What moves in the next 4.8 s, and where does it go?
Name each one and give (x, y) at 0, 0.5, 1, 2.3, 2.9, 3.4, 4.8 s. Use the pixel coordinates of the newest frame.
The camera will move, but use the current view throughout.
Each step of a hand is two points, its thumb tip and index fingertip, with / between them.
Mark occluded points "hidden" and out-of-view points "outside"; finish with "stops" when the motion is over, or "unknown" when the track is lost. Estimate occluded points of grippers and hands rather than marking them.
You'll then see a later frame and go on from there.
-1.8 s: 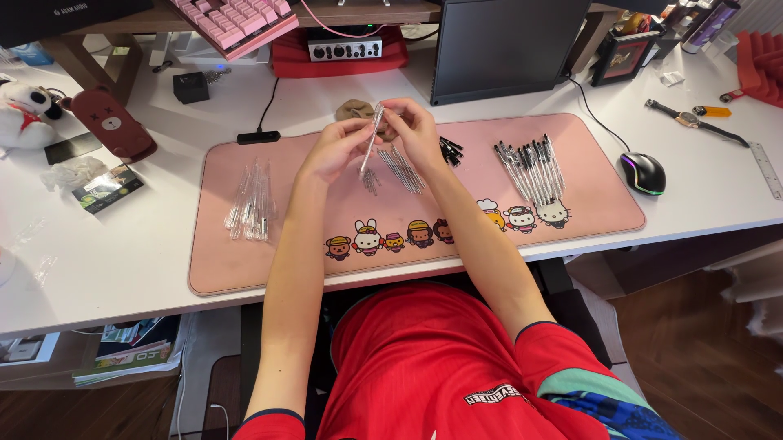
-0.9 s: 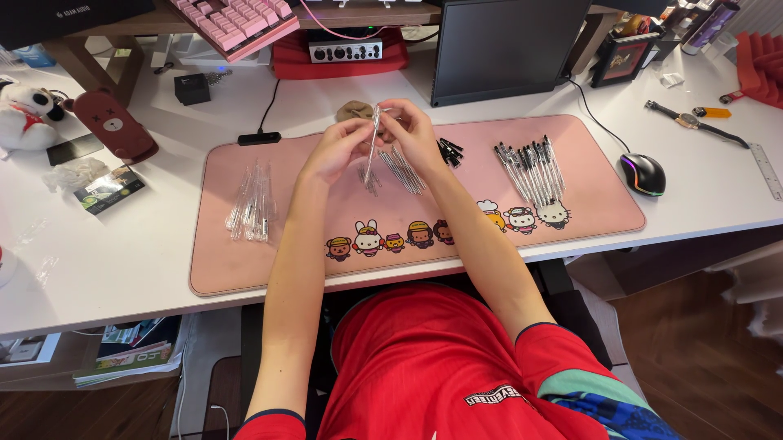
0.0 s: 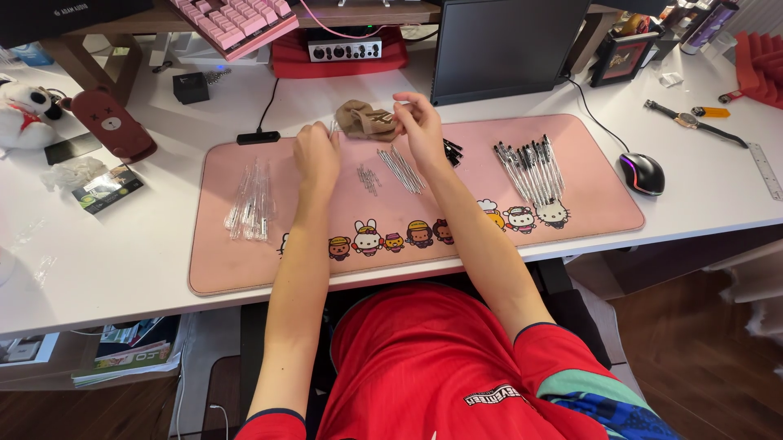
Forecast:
small black pen part: (401, 103) hidden hidden (373, 101) (342, 105) (348, 106) (369, 121)
left hand: (333, 136)/(326, 140) (325, 144)/(318, 142) (330, 141)/(321, 138) (361, 113)/(363, 115) (347, 121)/(342, 118) (347, 122)/(346, 119) (373, 125)/(368, 122)
right hand: (397, 105)/(394, 97) (427, 92)/(413, 96) (435, 87)/(418, 98) (375, 99)/(371, 103) (360, 116)/(366, 99) (368, 108)/(372, 104) (382, 102)/(378, 117)

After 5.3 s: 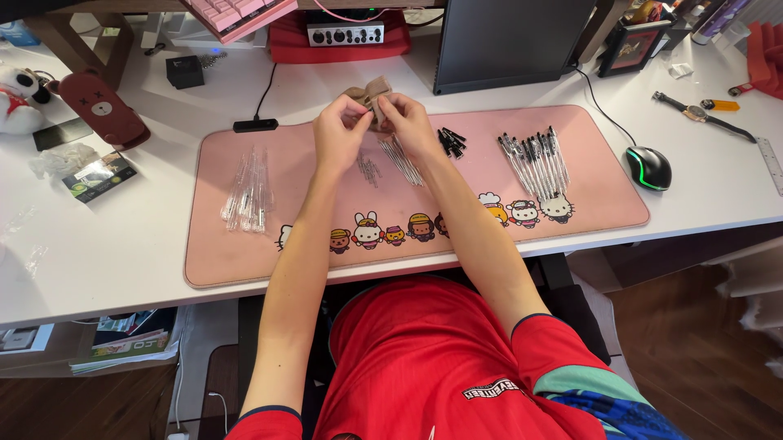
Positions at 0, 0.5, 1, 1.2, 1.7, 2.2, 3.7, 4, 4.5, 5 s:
small black pen part: (368, 109) (370, 107) (364, 102) hidden hidden hidden (344, 102) hidden hidden hidden
left hand: (371, 115)/(367, 112) (372, 111)/(368, 109) (364, 106)/(360, 102) (361, 104)/(357, 95) (359, 101)/(357, 96) (364, 105)/(361, 99) (343, 93)/(349, 92) (368, 101)/(359, 99) (367, 102)/(362, 109) (373, 110)/(372, 125)

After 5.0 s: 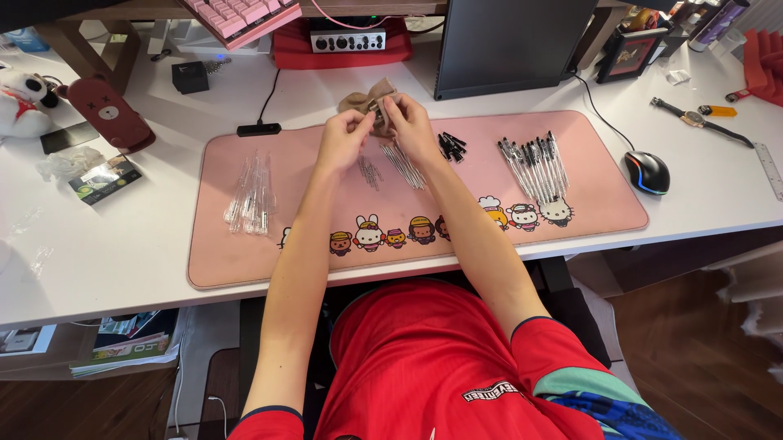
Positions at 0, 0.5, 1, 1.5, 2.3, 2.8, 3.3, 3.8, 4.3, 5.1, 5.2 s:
left hand: (374, 115)/(373, 129) (368, 105)/(375, 131) (374, 115)/(373, 117) (374, 113)/(373, 115) (369, 108)/(374, 131) (373, 112)/(370, 111) (364, 100)/(365, 96) (346, 96)/(349, 93) (356, 106)/(355, 87) (369, 112)/(364, 114) (370, 111)/(364, 114)

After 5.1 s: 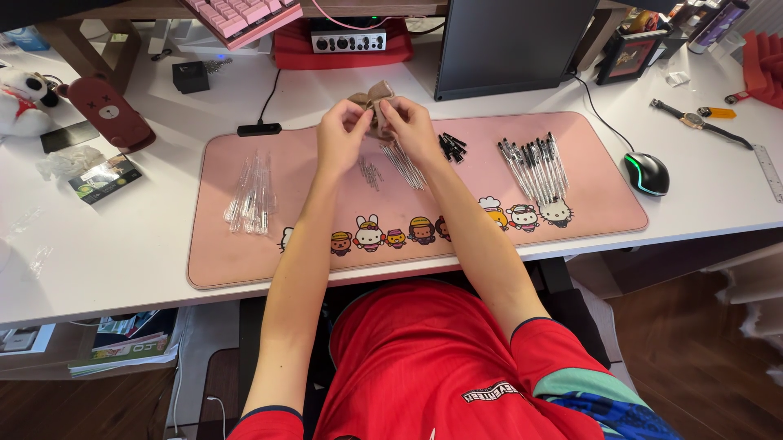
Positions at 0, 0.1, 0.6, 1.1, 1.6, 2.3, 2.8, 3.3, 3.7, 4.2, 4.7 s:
small black pen part: hidden hidden hidden hidden hidden hidden hidden (343, 82) (343, 82) (372, 100) (395, 91)
left hand: (370, 112)/(366, 114) (372, 112)/(366, 114) (373, 113)/(371, 118) (373, 114)/(371, 117) (376, 115)/(373, 116) (375, 114)/(372, 117) (369, 107)/(366, 110) (336, 94)/(335, 97) (336, 92)/(334, 97) (366, 109)/(361, 108) (358, 116)/(355, 118)
right hand: (379, 102)/(377, 114) (378, 103)/(378, 115) (383, 98)/(383, 114) (383, 99)/(383, 117) (378, 105)/(380, 118) (382, 100)/(383, 117) (381, 95)/(384, 111) (399, 91)/(397, 96) (375, 124)/(368, 114) (365, 114)/(362, 111) (392, 95)/(389, 101)

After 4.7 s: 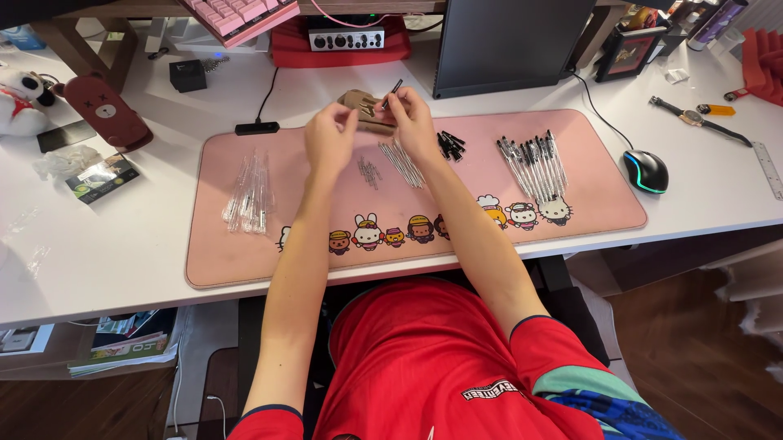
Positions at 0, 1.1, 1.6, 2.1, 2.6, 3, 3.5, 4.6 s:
clear pen barrel: hidden (344, 117) (343, 128) (343, 133) (354, 144) (364, 145) (364, 142) (357, 145)
small black pen part: (394, 89) (388, 100) (375, 108) (375, 107) (391, 107) (392, 104) (392, 101) (377, 112)
left hand: (357, 115)/(353, 117) (352, 114)/(349, 110) (364, 112)/(363, 117) (368, 118)/(366, 120) (364, 109)/(381, 121) (375, 121)/(384, 125) stops
right hand: (391, 94)/(387, 100) (400, 93)/(393, 98) (384, 103)/(378, 103) (379, 105)/(375, 97) (398, 92)/(394, 86) (403, 89)/(399, 81) (401, 91)/(396, 81) (378, 103)/(373, 94)

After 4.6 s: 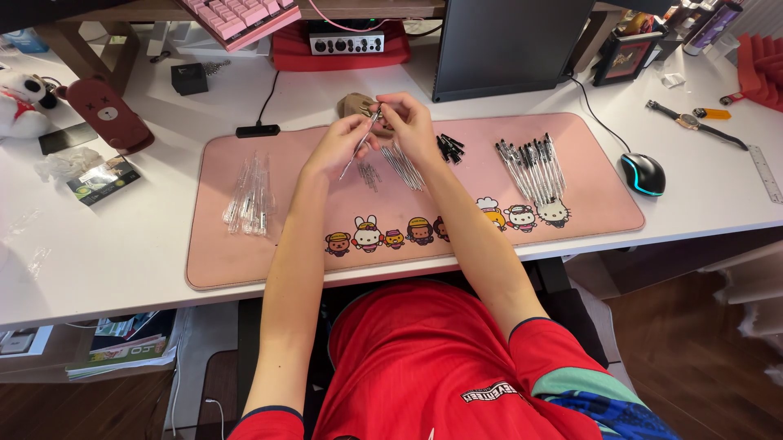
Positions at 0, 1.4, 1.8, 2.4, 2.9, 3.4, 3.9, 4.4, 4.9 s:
clear pen barrel: (357, 148) (364, 137) (365, 134) (366, 134) (373, 124) (378, 124) stops
right hand: (378, 106)/(373, 97) (375, 106)/(378, 92) (371, 113)/(377, 88) (372, 114)/(380, 88) (379, 107)/(390, 85) (387, 104)/(397, 80) stops

